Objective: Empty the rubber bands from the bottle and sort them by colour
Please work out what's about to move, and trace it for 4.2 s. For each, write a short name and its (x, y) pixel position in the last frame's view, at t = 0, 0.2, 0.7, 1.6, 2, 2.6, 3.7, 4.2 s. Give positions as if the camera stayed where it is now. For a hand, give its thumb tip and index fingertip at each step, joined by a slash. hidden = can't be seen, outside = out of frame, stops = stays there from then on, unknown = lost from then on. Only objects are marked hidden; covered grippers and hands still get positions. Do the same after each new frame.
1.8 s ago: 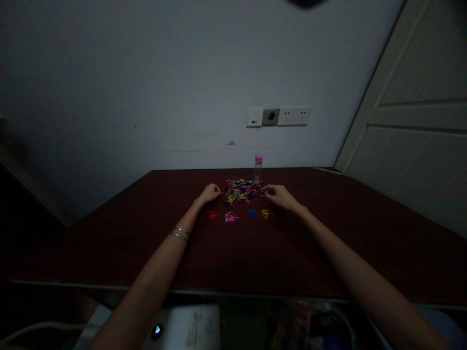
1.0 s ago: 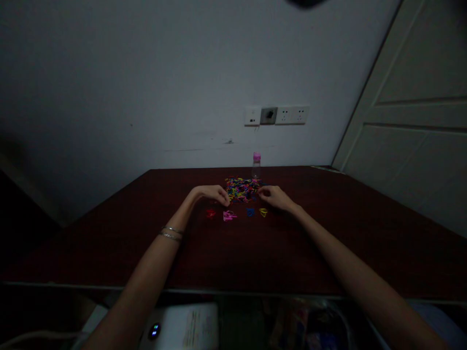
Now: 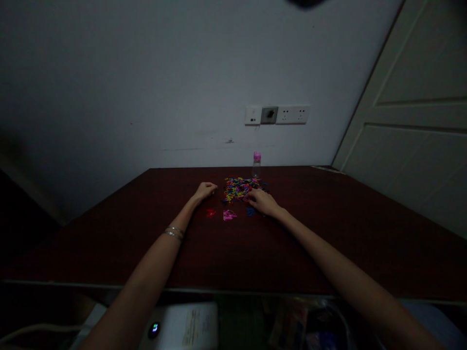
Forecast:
pink rubber band: (247, 200) (246, 200) (248, 201) (231, 212) hidden hidden hidden hidden
left hand: (218, 186)/(218, 189) (218, 187)/(218, 190) (217, 187)/(218, 191) (220, 199)/(222, 200) (218, 202)/(222, 202) (220, 195)/(222, 197) (244, 182)/(243, 187) (212, 178)/(214, 184)
right hand: (249, 200)/(246, 198) (248, 201)/(246, 200) (250, 201)/(250, 202) (234, 211)/(233, 213) (242, 201)/(240, 201) (267, 187)/(263, 187) (273, 191)/(270, 188) (268, 196)/(263, 194)

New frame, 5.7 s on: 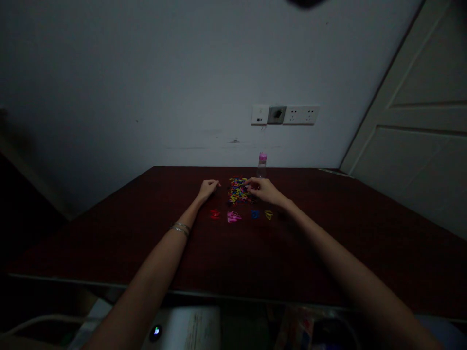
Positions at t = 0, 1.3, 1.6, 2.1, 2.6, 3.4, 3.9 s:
black rubber band: hidden (226, 204) (227, 203) (233, 194) (279, 211) hidden hidden
left hand: (219, 182)/(220, 187) (222, 203)/(225, 204) (223, 202)/(225, 203) (232, 195)/(233, 196) (274, 211)/(277, 212) (218, 181)/(220, 179) (217, 183)/(219, 182)
right hand: (250, 190)/(244, 187) (292, 190)/(288, 189) (292, 191)/(288, 190) (291, 192)/(287, 190) (290, 192)/(286, 191) (283, 193)/(278, 191) (274, 192)/(269, 186)

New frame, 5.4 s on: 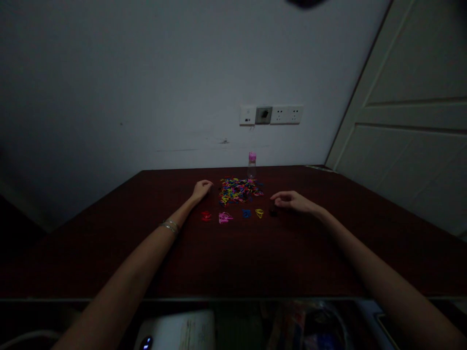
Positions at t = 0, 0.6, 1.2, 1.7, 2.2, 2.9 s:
blue rubber band: (221, 204) (221, 204) (220, 204) (220, 203) (233, 206) (243, 207)
left hand: (211, 185)/(213, 185) (215, 202)/(219, 201) (217, 204)/(221, 203) (216, 203)/(219, 205) (230, 207)/(232, 209) (241, 208)/(243, 208)

